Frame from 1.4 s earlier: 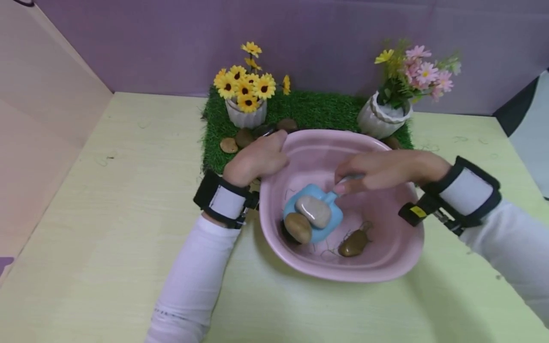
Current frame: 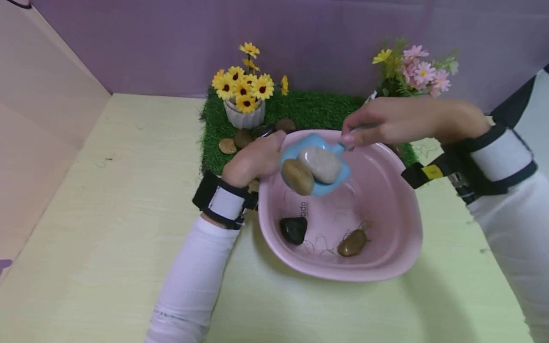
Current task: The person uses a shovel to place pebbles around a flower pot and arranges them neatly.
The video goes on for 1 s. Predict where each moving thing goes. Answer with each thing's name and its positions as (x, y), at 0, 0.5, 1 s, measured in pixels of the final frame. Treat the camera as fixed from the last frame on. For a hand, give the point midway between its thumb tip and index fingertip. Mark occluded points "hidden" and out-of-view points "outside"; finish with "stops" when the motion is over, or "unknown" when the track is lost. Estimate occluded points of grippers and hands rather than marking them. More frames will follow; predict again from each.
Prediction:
light blue plastic shovel: (322, 162) (320, 139) hidden
pale gray pebble: (320, 164) (320, 139) hidden
tan pebble: (298, 176) (295, 145) hidden
right hand: (347, 145) (346, 129) unknown

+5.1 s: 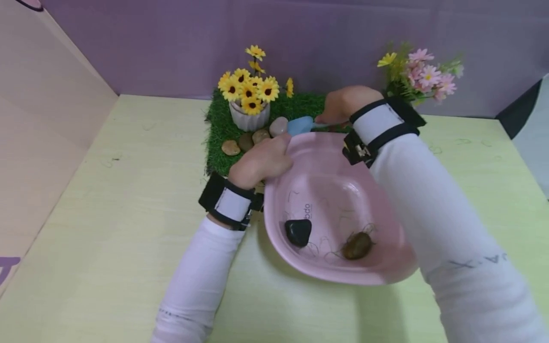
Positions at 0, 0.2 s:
right hand: (330, 124) (339, 118)

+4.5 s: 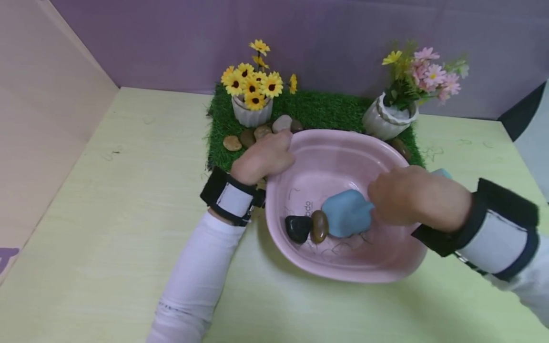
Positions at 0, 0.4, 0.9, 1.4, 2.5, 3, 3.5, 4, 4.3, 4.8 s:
light blue plastic shovel: (349, 211) (344, 211) (342, 215) (333, 213) (317, 212) (347, 209) (376, 219) (345, 227) (336, 187) (320, 191)
black pebble: (298, 228) (298, 229) (298, 228) (297, 212) (311, 235) (335, 238) (330, 232) (303, 218) stops
glossy brown pebble: (320, 226) (319, 226) (318, 228) (305, 229) (333, 244) (359, 243) (350, 248) (302, 238) stops

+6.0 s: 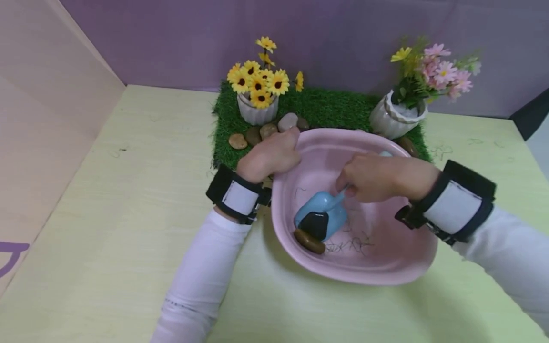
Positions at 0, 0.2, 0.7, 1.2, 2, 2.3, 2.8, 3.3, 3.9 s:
light blue plastic shovel: (323, 212) (325, 217) (327, 221) (325, 217) (333, 203) (342, 186) (344, 145) (334, 125) hidden
black pebble: (315, 225) (318, 228) (319, 228) (317, 222) (330, 203) (342, 183) (345, 142) (334, 119) hidden
glossy brown pebble: (310, 241) (311, 243) (309, 241) (306, 234) (317, 216) (326, 196) (326, 153) (314, 127) hidden
right hand: (341, 196) (341, 201) (341, 206) (347, 208) (358, 192) (370, 171) (378, 141) (364, 122) unknown

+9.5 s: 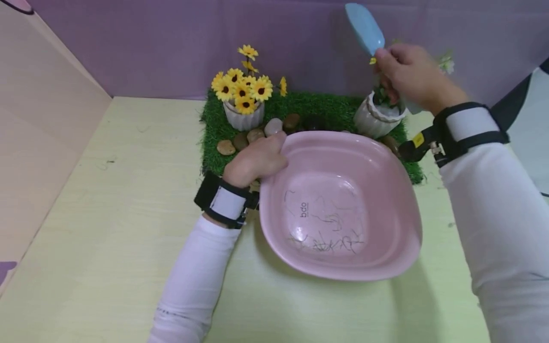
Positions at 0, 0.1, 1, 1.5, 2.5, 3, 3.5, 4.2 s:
light blue plastic shovel: (366, 30) (383, 20) (524, 25) (512, 72) (461, 128) (449, 138) (448, 140) hidden
right hand: (376, 65) (387, 57) (525, 55) (515, 100) (472, 146) (464, 151) (458, 153) unknown

